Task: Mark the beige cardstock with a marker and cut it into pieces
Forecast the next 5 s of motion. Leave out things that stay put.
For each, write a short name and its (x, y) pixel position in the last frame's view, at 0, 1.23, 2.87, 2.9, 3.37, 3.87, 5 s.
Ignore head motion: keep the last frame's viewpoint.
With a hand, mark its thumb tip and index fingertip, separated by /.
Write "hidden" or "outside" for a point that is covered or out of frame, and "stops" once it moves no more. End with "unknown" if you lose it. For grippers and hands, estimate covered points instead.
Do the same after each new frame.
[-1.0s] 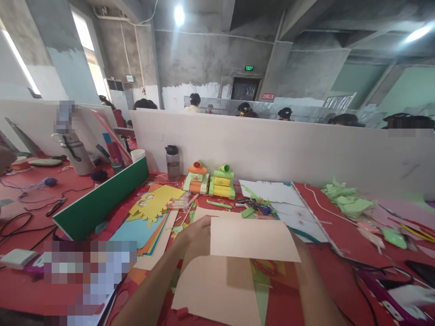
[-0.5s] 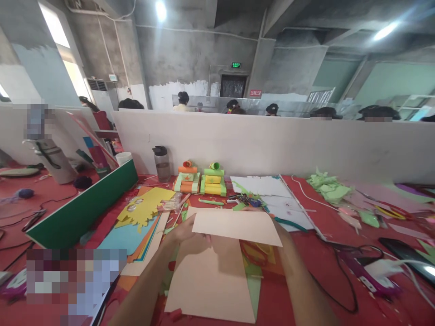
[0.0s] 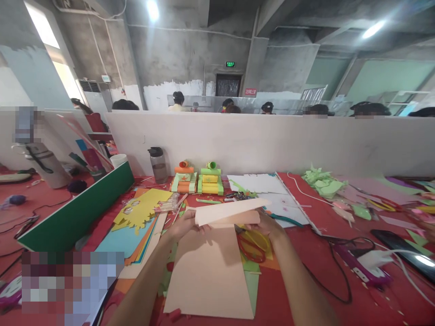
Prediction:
beige cardstock sheet: (230, 213) (224, 197) (221, 199) (221, 198) (218, 204) (217, 207) (207, 197)
left hand: (205, 222)/(209, 227) (198, 224)/(205, 229) (200, 221)/(205, 224) (199, 221)/(205, 225) (202, 219)/(203, 219) (199, 217)/(202, 217) (191, 212)/(196, 212)
right hand: (240, 211)/(240, 218) (243, 215)/(237, 207) (243, 212)/(238, 206) (243, 212)/(238, 206) (243, 205)/(239, 204) (242, 206)/(240, 207) (238, 219)/(236, 217)

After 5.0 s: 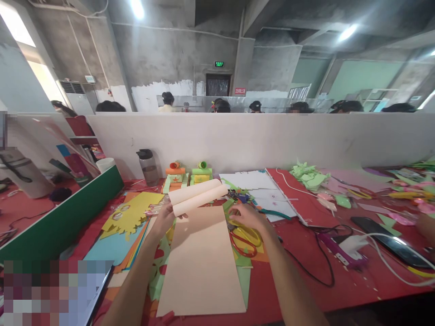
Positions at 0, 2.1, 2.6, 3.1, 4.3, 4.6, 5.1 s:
beige cardstock sheet: (198, 197) (202, 196) (203, 196) (204, 199) (200, 213) stops
left hand: (182, 213)/(187, 212) (189, 211)/(195, 209) (190, 212)/(195, 210) (192, 213)/(196, 211) (194, 221)/(200, 220) (193, 221)/(199, 220) (193, 220)/(200, 216)
right hand: (230, 216)/(228, 214) (197, 204)/(196, 203) unknown

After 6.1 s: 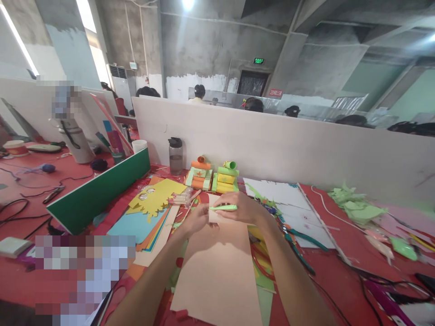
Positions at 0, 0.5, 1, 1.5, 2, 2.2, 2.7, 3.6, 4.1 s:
beige cardstock sheet: (224, 216) (224, 216) (224, 216) (225, 215) (225, 216) (227, 213) (228, 208) (233, 202) (231, 211)
light green marker: (225, 208) (225, 208) (228, 208) (231, 206) (230, 207) (238, 205) (251, 200) (283, 207) (270, 203)
left hand: (219, 219)/(223, 219) (218, 220)/(223, 220) (221, 218)/(225, 219) (223, 217)/(226, 218) (223, 218)/(227, 218) (222, 217)/(227, 217) (221, 215)/(225, 214) (217, 225)/(218, 195) (209, 199)/(211, 191)
right hand: (217, 211)/(212, 212) (218, 212)/(213, 212) (222, 212)/(216, 211) (225, 211)/(219, 211) (225, 211)/(218, 211) (231, 210)/(222, 208) (241, 203)/(235, 201) (266, 205)/(275, 202) (266, 212)/(270, 211)

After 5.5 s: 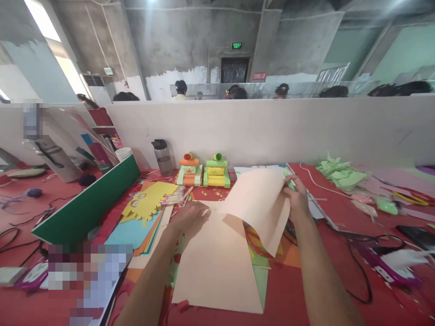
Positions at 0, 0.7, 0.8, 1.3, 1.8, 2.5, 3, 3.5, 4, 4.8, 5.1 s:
beige cardstock sheet: (260, 205) (253, 249) (246, 240) (223, 238) (207, 231) (203, 221) stops
light green marker: (290, 182) (253, 180) (249, 179) (225, 183) (226, 190) (221, 219) (221, 221) (221, 222) (221, 219) (221, 218) (223, 213)
left hand: (206, 216)/(209, 211) (205, 201)/(210, 195) (198, 196)/(210, 192) (200, 203)/(209, 196) (186, 204)/(185, 199) (182, 199)/(187, 196) (202, 219)/(199, 221) stops
right hand: (281, 186)/(286, 181) (249, 187)/(255, 185) (244, 186)/(247, 183) (222, 190)/(219, 185) (223, 194)/(220, 194) (212, 221)/(211, 222) (213, 224)/(215, 228) (213, 226)/(216, 229) (213, 222)/(214, 224) (215, 220)/(213, 223) (217, 215)/(216, 216)

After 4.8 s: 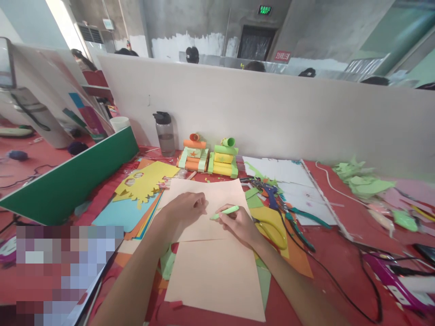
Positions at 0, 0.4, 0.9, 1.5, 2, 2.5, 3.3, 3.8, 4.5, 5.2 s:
beige cardstock sheet: (205, 211) (205, 211) (205, 211) (205, 211) (205, 211) (208, 219) (203, 227) stops
light green marker: (226, 212) (228, 206) (225, 208) (224, 207) (229, 204) (237, 199) (221, 214) (220, 215) (219, 217) (219, 212)
left hand: (201, 207)/(200, 210) (201, 209)/(201, 210) (202, 209)/(201, 211) (201, 209)/(200, 211) (201, 194)/(202, 195) (193, 187)/(198, 187) (189, 194)/(193, 193) (199, 192)/(199, 196) (195, 191)/(197, 196) (195, 191)/(197, 196)
right hand: (218, 213)/(216, 215) (222, 208)/(220, 208) (221, 208)/(218, 209) (221, 207)/(218, 209) (224, 203)/(221, 204) (232, 196)/(228, 195) (216, 214)/(214, 213) (216, 215)/(213, 216) (215, 217)/(213, 219) (215, 211)/(213, 212)

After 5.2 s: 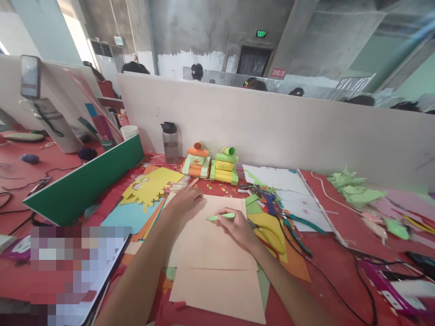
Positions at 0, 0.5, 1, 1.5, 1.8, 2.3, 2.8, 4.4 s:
light green marker: (222, 216) (222, 215) (221, 209) (221, 208) (220, 204) (218, 201) (217, 201) (238, 194)
right hand: (217, 215)/(216, 217) (218, 213)/(216, 214) (217, 208)/(216, 208) (217, 207)/(216, 208) (217, 202)/(215, 204) (215, 200)/(213, 199) (214, 201)/(213, 198) (235, 192)/(232, 192)

